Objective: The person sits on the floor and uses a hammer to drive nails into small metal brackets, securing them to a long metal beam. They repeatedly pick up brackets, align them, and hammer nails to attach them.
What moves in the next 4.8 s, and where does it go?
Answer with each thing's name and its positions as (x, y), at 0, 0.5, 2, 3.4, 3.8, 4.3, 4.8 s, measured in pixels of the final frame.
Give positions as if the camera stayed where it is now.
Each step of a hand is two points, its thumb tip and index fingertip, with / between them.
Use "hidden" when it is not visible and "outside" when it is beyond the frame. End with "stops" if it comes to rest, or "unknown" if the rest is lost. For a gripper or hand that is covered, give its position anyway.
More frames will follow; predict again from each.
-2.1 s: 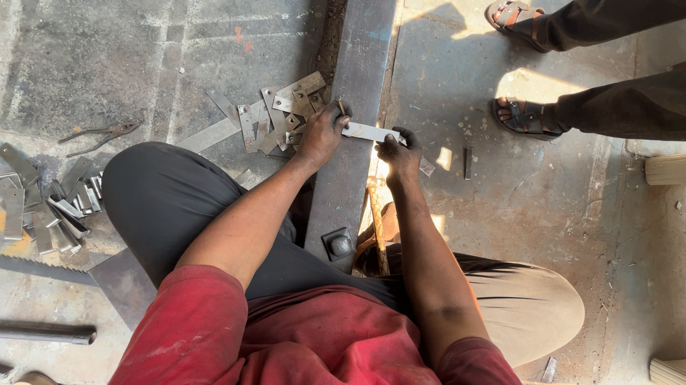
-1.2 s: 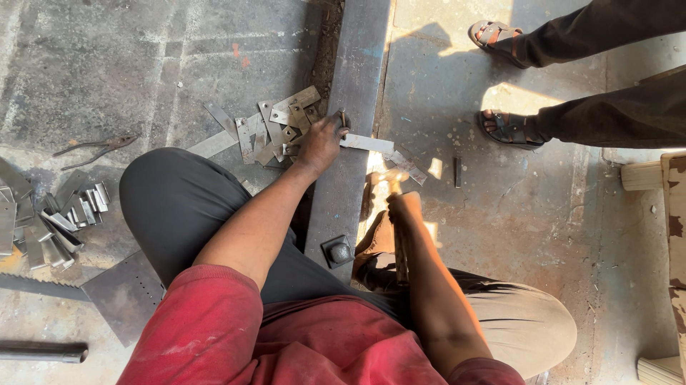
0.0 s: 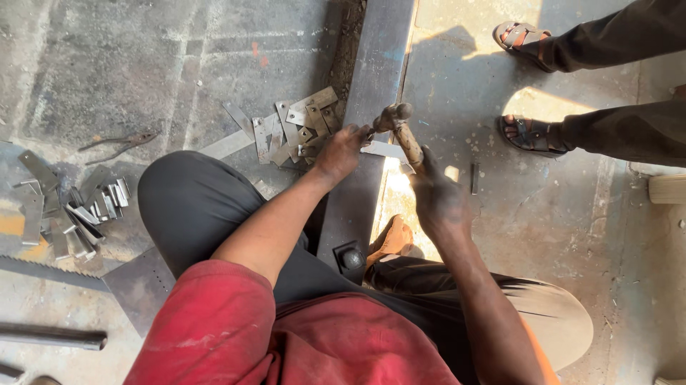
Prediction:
ball-peen hammer with wooden handle: (408, 144) (408, 146) (398, 245) stops
thin steel nail punch: (367, 134) (364, 131) (411, 109) (415, 174) (422, 164) (423, 167) (431, 179)
flat metal strip: (384, 150) (380, 147) (449, 115) (419, 209) (431, 202) (438, 206) (441, 218)
left hand: (353, 137)/(373, 123) (354, 139)/(369, 128) (419, 120)/(415, 118) (430, 166)/(425, 173) (436, 153)/(431, 161) (435, 155)/(433, 162) (438, 162)/(434, 169)
right hand: (423, 176)/(430, 156) (416, 179)/(426, 154) outside (410, 221)/(427, 210) (422, 208)/(435, 206) (430, 217)/(441, 208) (429, 224)/(442, 217)

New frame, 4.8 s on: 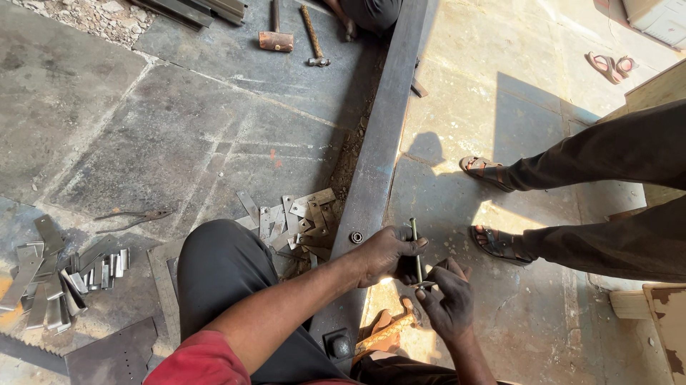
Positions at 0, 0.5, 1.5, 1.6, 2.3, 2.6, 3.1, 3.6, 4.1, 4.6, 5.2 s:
thin steel nail punch: (417, 251) (419, 253) (404, 244) (403, 243) (318, 210) (322, 206) (332, 231) hidden hidden hidden hidden
flat metal strip: (426, 284) (431, 291) (417, 268) (413, 267) hidden hidden hidden hidden hidden hidden hidden
left hand: (422, 237)/(419, 244) (427, 243)/(425, 252) (420, 265)/(415, 255) (416, 255)/(411, 245) (313, 218)/(310, 202) (316, 208)/(314, 194) (343, 232)/(325, 234) (342, 221)/(335, 234) (349, 230)/(342, 241) (347, 227)/(337, 237) (347, 225)/(338, 236)
right hand: (417, 286)/(427, 285) (418, 292)/(429, 290) (442, 252)/(408, 249) (440, 254)/(408, 254) (444, 249)/(415, 252) (438, 250)/(414, 255) (434, 262)/(429, 268) (439, 285)/(445, 283) (398, 271)/(419, 267) (382, 273)/(377, 257) (384, 250)/(385, 247)

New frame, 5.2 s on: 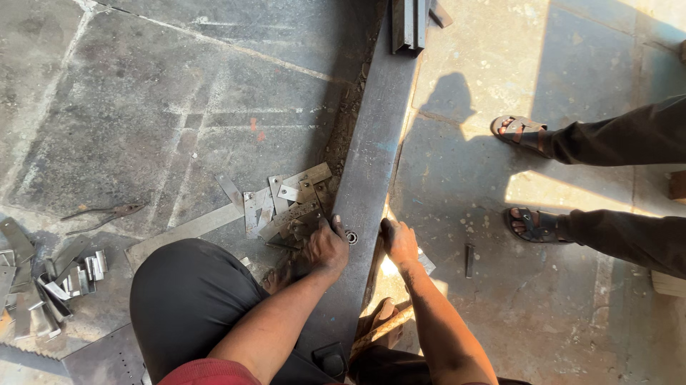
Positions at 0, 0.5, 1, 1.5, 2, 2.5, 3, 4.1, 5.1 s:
ball-peen hammer with wooden handle: (390, 323) (390, 323) (390, 323) (390, 323) (390, 323) (390, 323) (390, 323) (390, 323) (416, 328)
thin steel nail punch: hidden (336, 195) (383, 218) (351, 208) (316, 197) (341, 204) (339, 205) (344, 210) (354, 216)
flat metal strip: hidden (432, 244) (416, 244) (424, 265) (478, 223) (400, 231) (377, 236) stops
left hand: (336, 219)/(327, 227) (349, 202)/(331, 197) (407, 229)/(400, 229) (379, 260)/(392, 246) (332, 197)/(332, 178) (347, 207)/(344, 202) (352, 217)/(341, 197) (351, 223)/(349, 193) (350, 222)/(359, 201)
right hand: (383, 234)/(384, 231) (441, 244)/(438, 245) (437, 260)/(425, 258) (463, 264)/(449, 279) (503, 264)/(487, 260) (425, 238)/(422, 235) (398, 237)/(397, 232) (397, 238)/(397, 236) (429, 288)/(421, 294)

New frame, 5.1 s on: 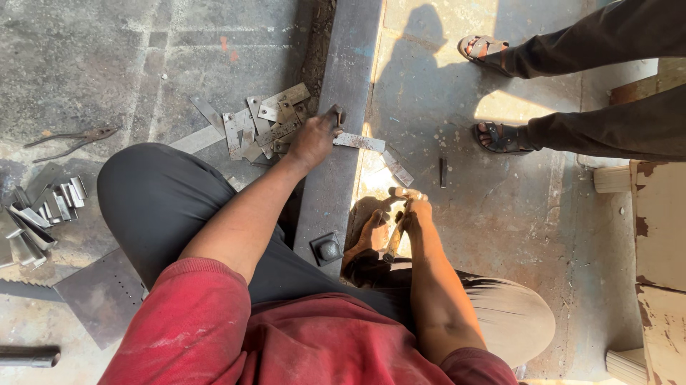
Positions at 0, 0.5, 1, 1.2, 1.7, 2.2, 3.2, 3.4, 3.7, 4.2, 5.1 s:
ball-peen hammer with wooden handle: (402, 222) (405, 124) (523, 162) (432, 126) (458, 138) (387, 142) (375, 128) (381, 121) (372, 134) (386, 213) (355, 222)
thin steel nail punch: (339, 119) (345, 123) (346, 122) (353, 121) (351, 122) (347, 119) (340, 112) (335, 103) (329, 102) (325, 120) (336, 149)
flat metal strip: (360, 141) (360, 142) (362, 141) (369, 139) (368, 141) (363, 140) (334, 116) (332, 111) (337, 116) hidden hidden
left hand: (335, 127)/(342, 100) (335, 128)/(350, 114) (342, 119)/(342, 129) (346, 125)/(358, 114) (351, 120)/(346, 132) (343, 123)/(344, 127) (333, 114)/(338, 87) (331, 112)/(333, 85) (336, 104)/(332, 99) (329, 121)/(312, 107) (345, 162)/(331, 140)
right hand: (412, 192)/(405, 198) (403, 149)/(419, 120) (647, 206)/(597, 183) (421, 150)/(438, 134) (427, 159)/(447, 138) (390, 178)/(400, 156) (374, 155)/(383, 137) (378, 152)/(391, 134) (370, 153)/(381, 137) (372, 206)/(374, 214) (582, 56)/(558, 5)

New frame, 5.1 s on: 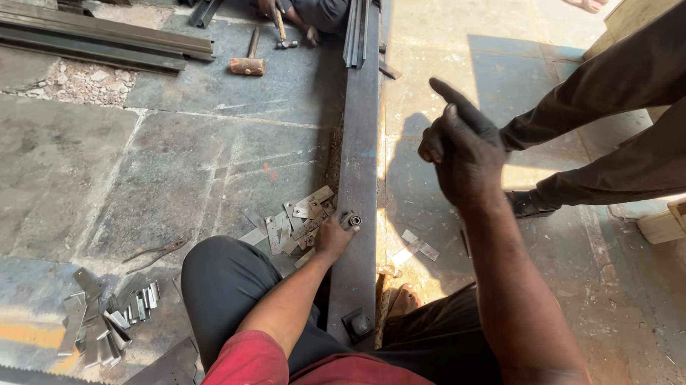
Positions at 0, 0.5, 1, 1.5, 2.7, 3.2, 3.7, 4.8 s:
thin steel nail punch: (348, 222) (350, 226) (351, 229) (352, 222) (349, 218) (316, 194) (331, 196) (342, 199)
flat metal strip: (405, 255) (405, 255) (405, 255) (401, 246) (407, 215) (387, 212) (369, 219) (365, 216)
left hand: (357, 231)/(344, 216) (362, 224)/(345, 207) (354, 236)/(343, 219) (354, 233)/(344, 217) (352, 227)/(341, 214) (322, 200)/(318, 190) (335, 198)/(329, 194) (348, 205)/(345, 199)
right hand: (452, 111)/(434, 90) (493, 120)/(471, 111) (454, 148)/(452, 149) (410, 250)/(417, 263) (418, 226)/(418, 219) (404, 232)/(403, 222) (383, 236)/(386, 219) (378, 228)/(380, 216)

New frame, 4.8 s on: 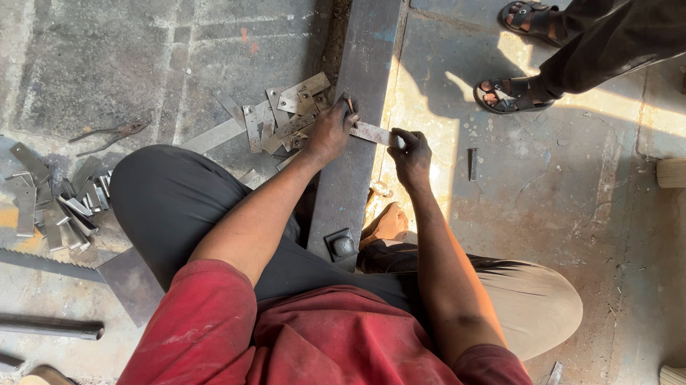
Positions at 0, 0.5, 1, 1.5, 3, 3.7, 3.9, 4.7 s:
ball-peen hammer with wooden handle: (372, 201) (372, 201) (375, 206) (390, 220) (409, 133) (404, 138) (471, 112) (368, 208)
thin steel nail punch: (349, 106) (347, 105) (349, 104) (357, 111) (366, 115) (361, 123) (366, 117) (355, 101)
flat metal strip: (375, 134) (378, 135) (378, 135) (372, 138) (382, 137) (378, 143) (382, 138) (380, 111)
left hand: (356, 116)/(353, 107) (352, 114)/(351, 105) (352, 113)/(353, 99) (355, 112)/(354, 121) (363, 114)/(367, 113) (365, 113)/(364, 125) (362, 110)/(360, 126) (356, 105)/(359, 85)
right hand: (388, 148)/(393, 133) (405, 152)/(418, 126) (352, 209)/(355, 207) (385, 202)/(388, 199) (412, 168)/(426, 136) (410, 179)/(424, 150) (453, 168)/(486, 128) (372, 202)/(374, 186)

